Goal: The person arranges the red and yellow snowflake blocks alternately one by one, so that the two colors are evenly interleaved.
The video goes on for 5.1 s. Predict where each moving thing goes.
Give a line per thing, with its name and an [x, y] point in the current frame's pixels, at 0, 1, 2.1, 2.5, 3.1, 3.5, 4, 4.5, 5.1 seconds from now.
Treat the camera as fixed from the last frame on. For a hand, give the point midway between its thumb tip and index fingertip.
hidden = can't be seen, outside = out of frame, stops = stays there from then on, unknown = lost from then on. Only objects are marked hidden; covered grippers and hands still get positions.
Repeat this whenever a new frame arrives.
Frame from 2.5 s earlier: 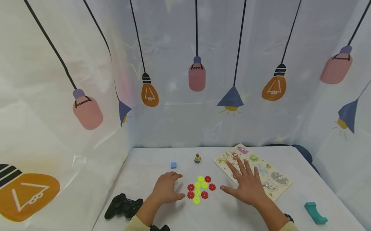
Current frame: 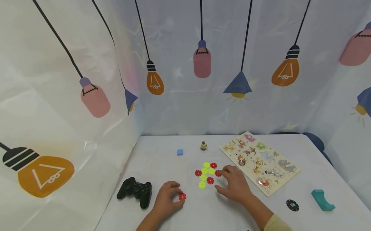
yellow snowflake block: [202, 185] [202, 185] [200, 195] [195, 197] [190, 197] stops
red snowflake block: [198, 173] [198, 173] [198, 173] [198, 173] [198, 173] [198, 173] [198, 173] [197, 172] [207, 190]
right hand: [217, 183] [204, 190] [199, 200] [193, 201] [189, 199] [206, 176] [197, 174] [196, 173] [206, 193]

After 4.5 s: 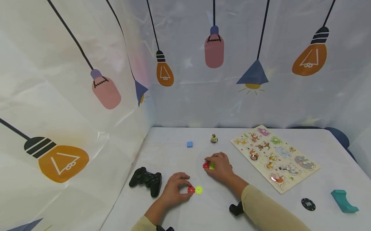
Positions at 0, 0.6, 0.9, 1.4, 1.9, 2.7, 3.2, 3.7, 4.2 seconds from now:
red snowflake block: [206, 166] [216, 185] [213, 190] [207, 191] stops
right hand: [205, 167] [214, 187] [213, 192] [206, 193] [205, 192] [225, 173] [220, 174] [220, 174] [217, 173]

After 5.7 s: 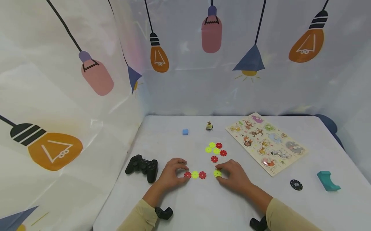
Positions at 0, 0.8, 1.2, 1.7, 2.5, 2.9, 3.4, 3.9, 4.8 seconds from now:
red snowflake block: [214, 159] [214, 159] [214, 159] [223, 168] [219, 176] stops
yellow snowflake block: [216, 151] [216, 151] [216, 151] [216, 151] [216, 151] [216, 151] [216, 150] [218, 152] [228, 174]
right hand: [217, 175] [218, 162] [214, 160] [222, 169] [221, 170] [221, 153] [219, 151] [219, 153] [229, 175]

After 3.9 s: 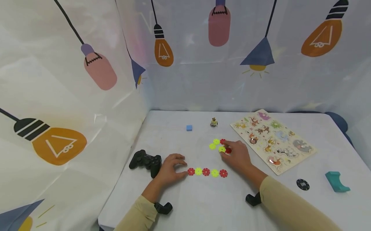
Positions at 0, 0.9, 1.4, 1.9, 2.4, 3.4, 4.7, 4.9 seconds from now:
yellow snowflake block: [222, 150] [232, 172] stops
red snowflake block: [228, 150] [228, 150] [228, 150] [236, 156] [242, 171] stops
right hand: [224, 150] [233, 173] [229, 151] [237, 157] [243, 173] [228, 144] [216, 140] [224, 143]

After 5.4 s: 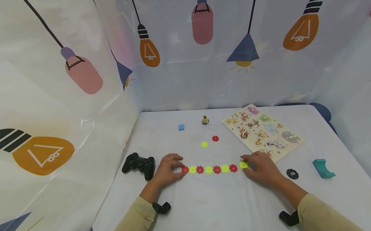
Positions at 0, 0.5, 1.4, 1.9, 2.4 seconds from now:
red snowflake block: [216, 139] [216, 139] [216, 138] [254, 163] [251, 165]
right hand: [245, 165] [240, 161] [217, 137] [254, 162] [251, 165]

